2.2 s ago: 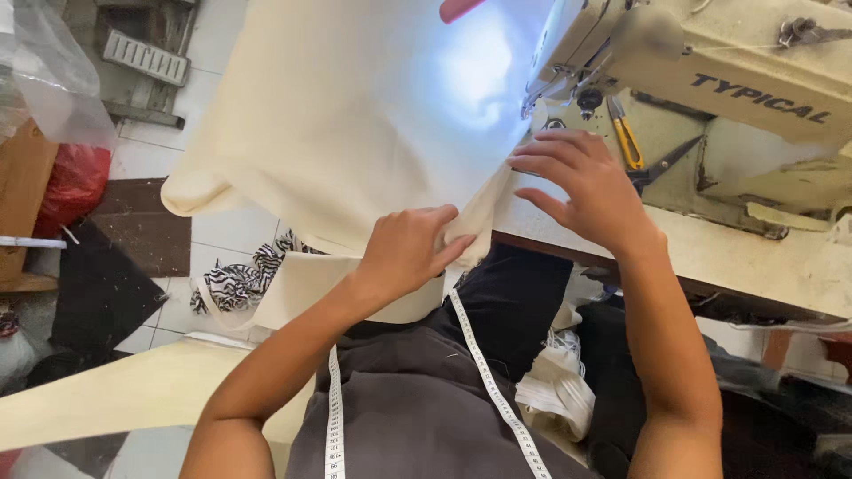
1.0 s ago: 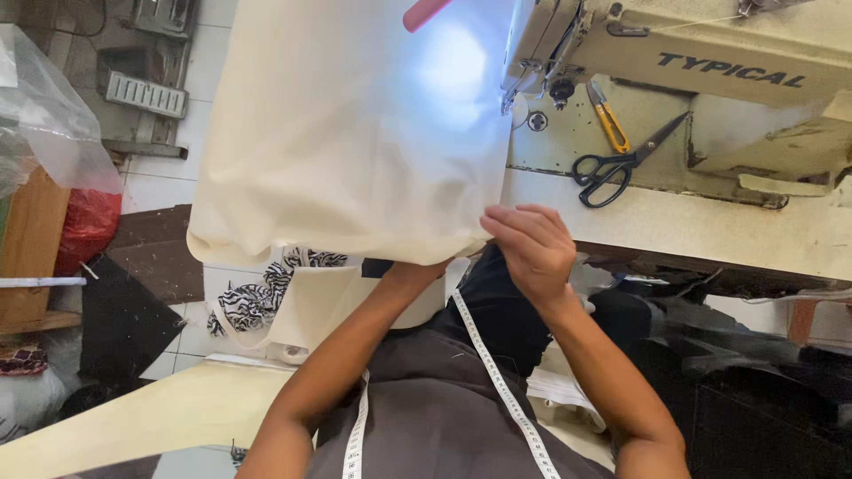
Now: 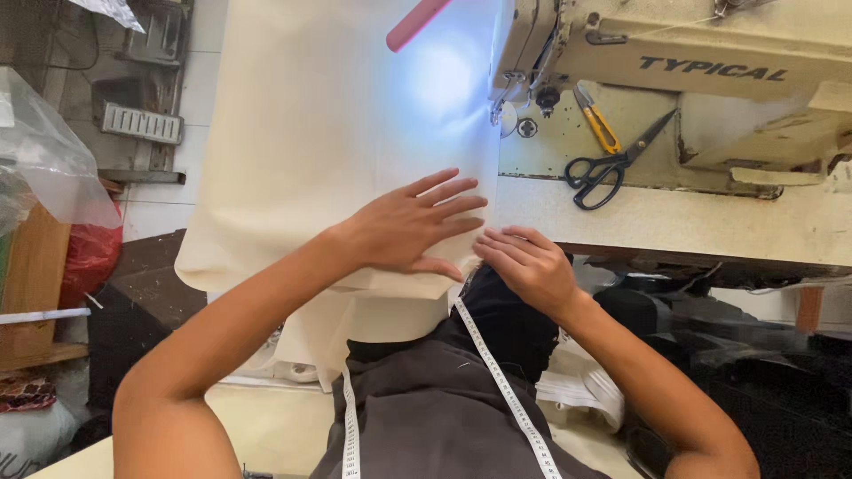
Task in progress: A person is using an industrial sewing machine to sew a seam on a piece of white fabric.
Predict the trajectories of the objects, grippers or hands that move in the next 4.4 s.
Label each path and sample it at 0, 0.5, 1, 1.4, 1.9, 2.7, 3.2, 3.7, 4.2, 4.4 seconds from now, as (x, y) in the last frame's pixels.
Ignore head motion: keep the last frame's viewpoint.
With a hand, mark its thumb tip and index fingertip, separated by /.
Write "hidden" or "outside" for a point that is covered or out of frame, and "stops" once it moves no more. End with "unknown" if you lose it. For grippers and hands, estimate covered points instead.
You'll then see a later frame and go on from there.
white fabric piece: (346, 140) (357, 127) (340, 121) (347, 82) (350, 42) outside (351, 29) (332, 73) stops
left hand: (461, 286)/(486, 222) (443, 270)/(470, 222) (445, 232)/(471, 193) (445, 197)/(477, 164) (444, 149)/(476, 119) (449, 147)/(487, 119) (443, 145)/(484, 120) (431, 160)/(421, 161) (445, 185)/(453, 169) (442, 157)/(461, 144)
right hand: (481, 252)/(479, 252) (486, 247)/(480, 249) (486, 215)/(481, 217) (490, 185)/(492, 185) (490, 149)/(488, 148) outside outside (552, 200)/(555, 183) (471, 167)/(470, 164) (491, 151)/(492, 139)

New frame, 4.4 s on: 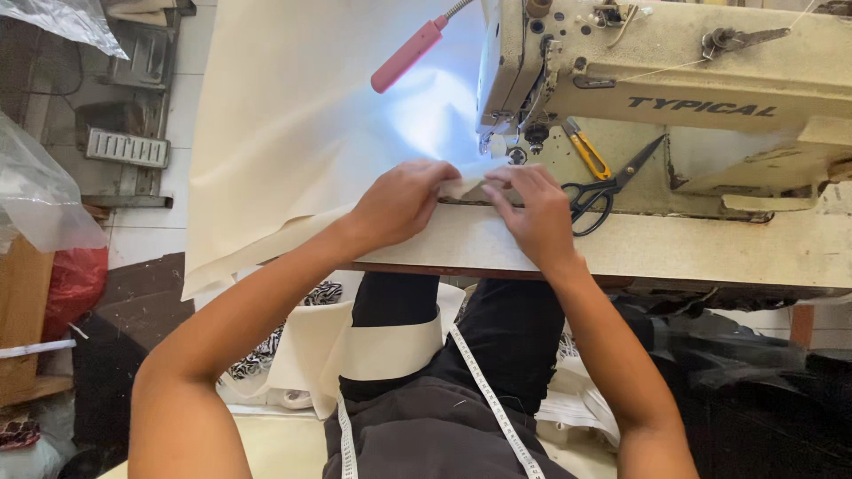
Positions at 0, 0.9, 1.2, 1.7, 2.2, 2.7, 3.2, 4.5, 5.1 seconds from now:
white fabric piece: (326, 113) (339, 92) (333, 92) (321, 97) (317, 117) (317, 112) (334, 134) (345, 130) (346, 132)
left hand: (434, 192)/(453, 179) (464, 174)/(461, 169) (465, 185)/(461, 180) (451, 197)/(457, 190) (430, 200)/(440, 186) (444, 197)/(448, 182) (452, 201)/(455, 203) (453, 227)/(441, 206) (479, 205)/(475, 199)
right hand: (484, 186)/(485, 174) (484, 167)/(480, 163) (477, 180)/(477, 169) (476, 204)/(475, 193) (479, 194)/(480, 190) (476, 187)/(473, 184) (488, 214)/(487, 217) stops

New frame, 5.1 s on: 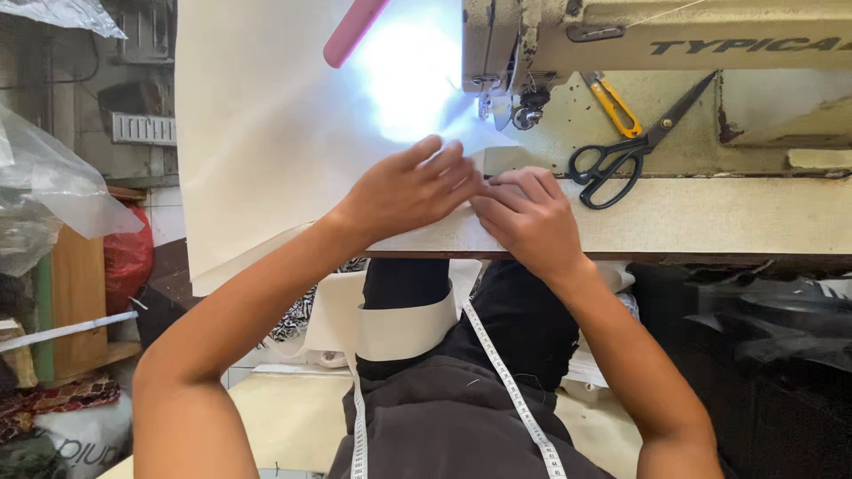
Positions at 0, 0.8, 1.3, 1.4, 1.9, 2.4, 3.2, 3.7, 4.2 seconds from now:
white fabric piece: (306, 113) (295, 120) (292, 120) (290, 119) (290, 119) (289, 117) (286, 117) (289, 121) (284, 112)
left hand: (470, 184)/(466, 176) (462, 169)/(452, 176) (462, 166)/(459, 172) (459, 168)/(457, 177) (458, 168)/(456, 182) (467, 175)/(460, 185) (466, 173)/(460, 179) (465, 154)/(465, 161) (464, 139)/(462, 146)
right hand: (477, 197)/(477, 205) (477, 199)/(476, 204) (474, 201)/(475, 203) (473, 201)/(475, 203) (474, 202)/(470, 201) (479, 204)/(473, 200) (480, 204)/(476, 198) (479, 187)/(476, 185) (474, 172)/(475, 169)

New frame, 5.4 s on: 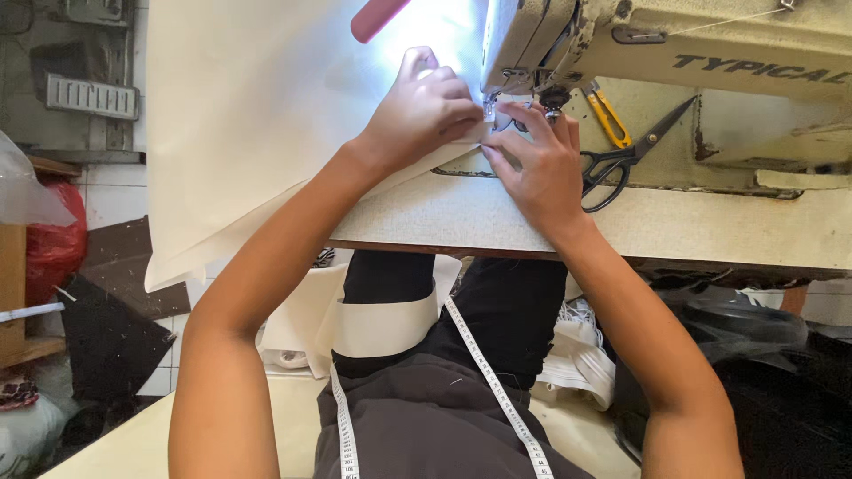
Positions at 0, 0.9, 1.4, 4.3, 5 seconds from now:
white fabric piece: (286, 93) (286, 97) (283, 99) (284, 67) (304, 65)
left hand: (482, 115)/(475, 119) (479, 140)/(469, 133) (479, 133)/(474, 124) (482, 128)/(475, 109) (484, 109)/(490, 100)
right hand: (485, 146)/(488, 142) (486, 145)/(485, 143) (486, 144)/(486, 137) outside (559, 95)/(574, 111)

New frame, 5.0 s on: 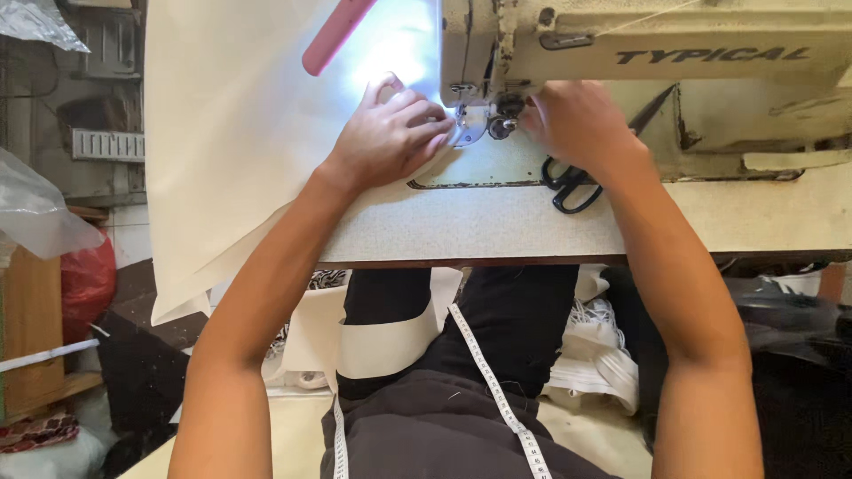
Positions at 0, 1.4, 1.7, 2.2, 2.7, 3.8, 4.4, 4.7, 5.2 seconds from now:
white fabric piece: (266, 113) (301, 112) (303, 111) (308, 103) (293, 105) (314, 277) (343, 299) (324, 252) (320, 274)
left hand: (447, 134)/(453, 123) (458, 129)/(464, 119) (458, 130)/(465, 120) (459, 128)/(466, 119) (460, 129)/(465, 120) (269, 353)/(257, 305) (441, 426)/(415, 420) (469, 411)/(435, 389) (448, 149)/(416, 140)
right hand: (530, 108)/(547, 122) (506, 111)/(533, 122) (509, 110)/(538, 117) (503, 113)/(532, 122) (502, 113)/(530, 122) (384, 320)/(383, 304) (481, 347)/(477, 334) (478, 327)/(472, 320) (439, 367)/(421, 357)

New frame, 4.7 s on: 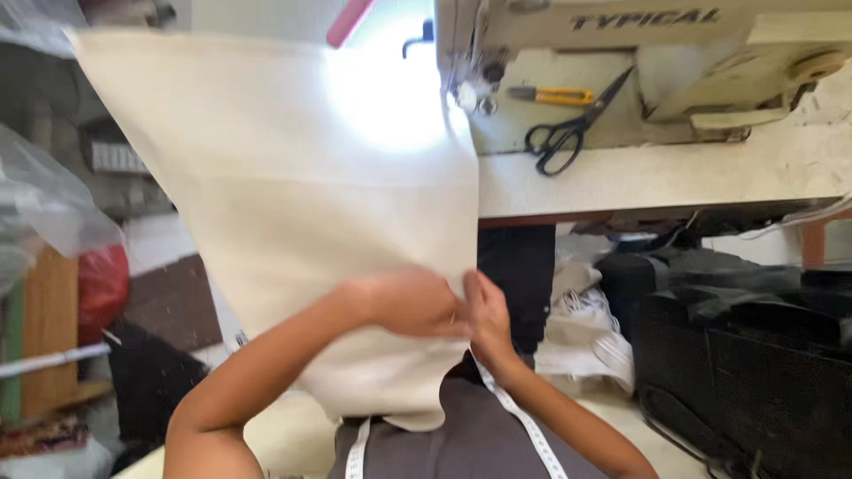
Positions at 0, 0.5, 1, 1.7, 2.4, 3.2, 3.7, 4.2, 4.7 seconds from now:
white fabric piece: (339, 206) (337, 217) (340, 220) (324, 210) (318, 212) (308, 200) (304, 179) (301, 173) (318, 157)
left hand: (467, 329)/(437, 320) (442, 114)/(415, 109) (445, 123)/(431, 109) (480, 220)/(419, 216) (467, 219)/(447, 217) (437, 174)/(439, 145) (433, 142)/(435, 113) (431, 130)/(436, 97) (444, 142)/(456, 122)
right hand: (474, 276)/(469, 274) (440, 295)/(424, 289) (440, 300)/(441, 288) (436, 307)/(445, 305) (445, 199)/(450, 194) (452, 179)/(443, 181) (455, 148)/(445, 148) (453, 134)/(441, 130) unknown

